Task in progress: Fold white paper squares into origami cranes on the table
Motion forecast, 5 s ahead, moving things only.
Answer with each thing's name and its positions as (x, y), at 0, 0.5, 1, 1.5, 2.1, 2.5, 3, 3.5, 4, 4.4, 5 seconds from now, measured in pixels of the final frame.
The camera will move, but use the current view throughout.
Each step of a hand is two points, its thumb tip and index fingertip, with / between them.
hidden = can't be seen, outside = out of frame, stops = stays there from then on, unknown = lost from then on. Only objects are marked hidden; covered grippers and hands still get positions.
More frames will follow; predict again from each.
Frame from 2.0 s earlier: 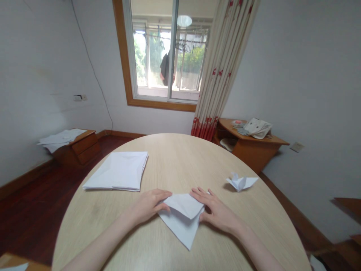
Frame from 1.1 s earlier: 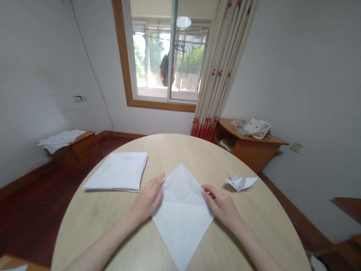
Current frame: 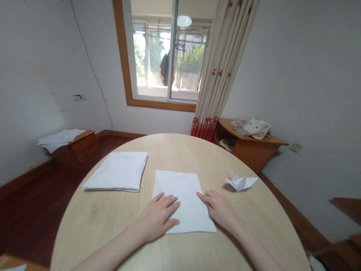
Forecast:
white origami paper square: (182, 199) (180, 196) (176, 196) (178, 188) (180, 187) (181, 186) (185, 188) (185, 191) (183, 192) (181, 196) (180, 197)
left hand: (178, 221)/(182, 205) (169, 204)/(176, 199) (166, 199)/(171, 200) (178, 222)/(177, 205) (174, 214)/(171, 207) (172, 206)/(168, 209) (173, 209)/(169, 208) (177, 213)/(175, 213) (176, 215)/(180, 208) (177, 218)/(184, 212) (180, 226)/(185, 212)
right hand: (207, 200)/(196, 194) (200, 202)/(193, 203) (198, 217)/(187, 212) (197, 218)/(188, 203) (191, 232)/(186, 204) (198, 211)/(189, 205) (201, 200)/(201, 202) (201, 196)/(199, 182) (196, 199)/(191, 191) (195, 200)/(190, 183) (192, 201)/(194, 181)

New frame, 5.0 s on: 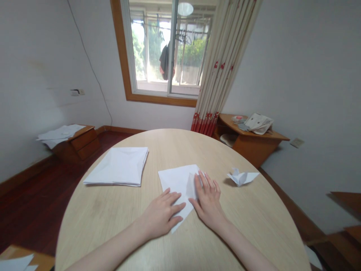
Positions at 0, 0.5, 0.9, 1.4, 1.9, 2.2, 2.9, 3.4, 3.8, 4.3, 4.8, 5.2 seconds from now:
right hand: (193, 195)/(196, 176) (192, 192)/(195, 174) (193, 195)/(195, 175) (193, 196)/(194, 175) (194, 194)/(196, 193) (194, 195)/(196, 201) (193, 202)/(197, 208) (193, 209)/(197, 214) (192, 219)/(197, 220) (191, 232)/(202, 232) (190, 233)/(200, 232) (190, 207)/(190, 211)

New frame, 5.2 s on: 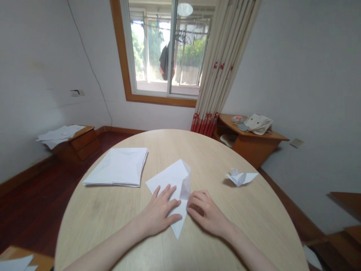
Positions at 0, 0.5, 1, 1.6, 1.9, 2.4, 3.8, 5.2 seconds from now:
left hand: (180, 218)/(181, 205) (183, 226)/(179, 203) (178, 227)/(183, 208) (183, 240)/(187, 204) (179, 211)/(180, 196) (170, 196)/(170, 181) (173, 199)/(170, 174) (165, 192)/(161, 164)
right hand: (189, 207)/(189, 211) (195, 199)/(185, 190) (192, 195)/(189, 192) (196, 190)/(197, 196) (193, 192)/(195, 199) (187, 198)/(189, 206) (184, 202)/(184, 205) (183, 211)/(168, 203)

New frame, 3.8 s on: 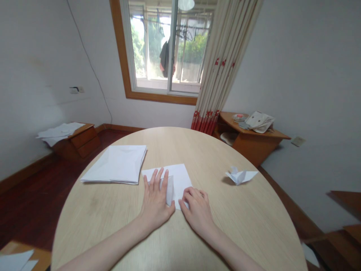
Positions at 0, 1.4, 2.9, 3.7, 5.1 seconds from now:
left hand: (171, 196)/(168, 171) (164, 189)/(159, 162) (164, 190)/(160, 163) (164, 190)/(165, 166) (168, 194)/(177, 180)
right hand: (182, 199)/(182, 203) (181, 209)/(166, 200) (174, 201)/(177, 203) (179, 211)/(184, 212) (182, 227)/(177, 192)

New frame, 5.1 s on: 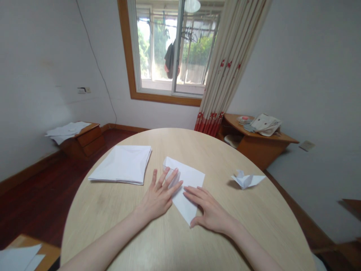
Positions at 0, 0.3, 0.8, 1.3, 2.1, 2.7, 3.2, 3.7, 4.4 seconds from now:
left hand: (173, 195)/(183, 182) (173, 193)/(177, 182) (175, 192)/(171, 189) (176, 198)/(173, 200) (174, 201)/(176, 198) (183, 227)/(176, 200) (184, 225)/(176, 201) (182, 217)/(175, 203) (181, 216)/(176, 207)
right hand: (187, 230)/(182, 194) (188, 230)/(182, 197) (189, 231)/(181, 198) (190, 207)/(181, 198) (189, 211)/(181, 203) (189, 220)/(181, 204) (191, 229)/(185, 202) (203, 223)/(192, 201) (206, 197)/(203, 194)

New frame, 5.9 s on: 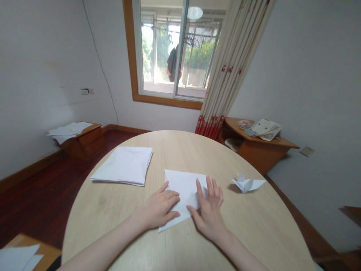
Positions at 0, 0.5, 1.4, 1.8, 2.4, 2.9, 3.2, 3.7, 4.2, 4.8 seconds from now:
white origami paper square: (185, 196) (182, 197) (178, 197) (177, 196) stops
left hand: (181, 214)/(181, 203) (180, 214)/(180, 204) (183, 223)/(189, 209) (183, 224)/(188, 209) (183, 224)/(187, 208) (183, 225)/(186, 208) (183, 224)/(185, 208) (183, 222)/(186, 207) stops
right hand: (192, 201)/(198, 181) (190, 204)/(194, 183) (194, 197)/(200, 178) (194, 196)/(199, 178) (194, 197)/(196, 179) (194, 197)/(195, 180) (197, 196)/(196, 192) (195, 199)/(196, 205) (195, 205)/(196, 211) (195, 221)/(196, 226)

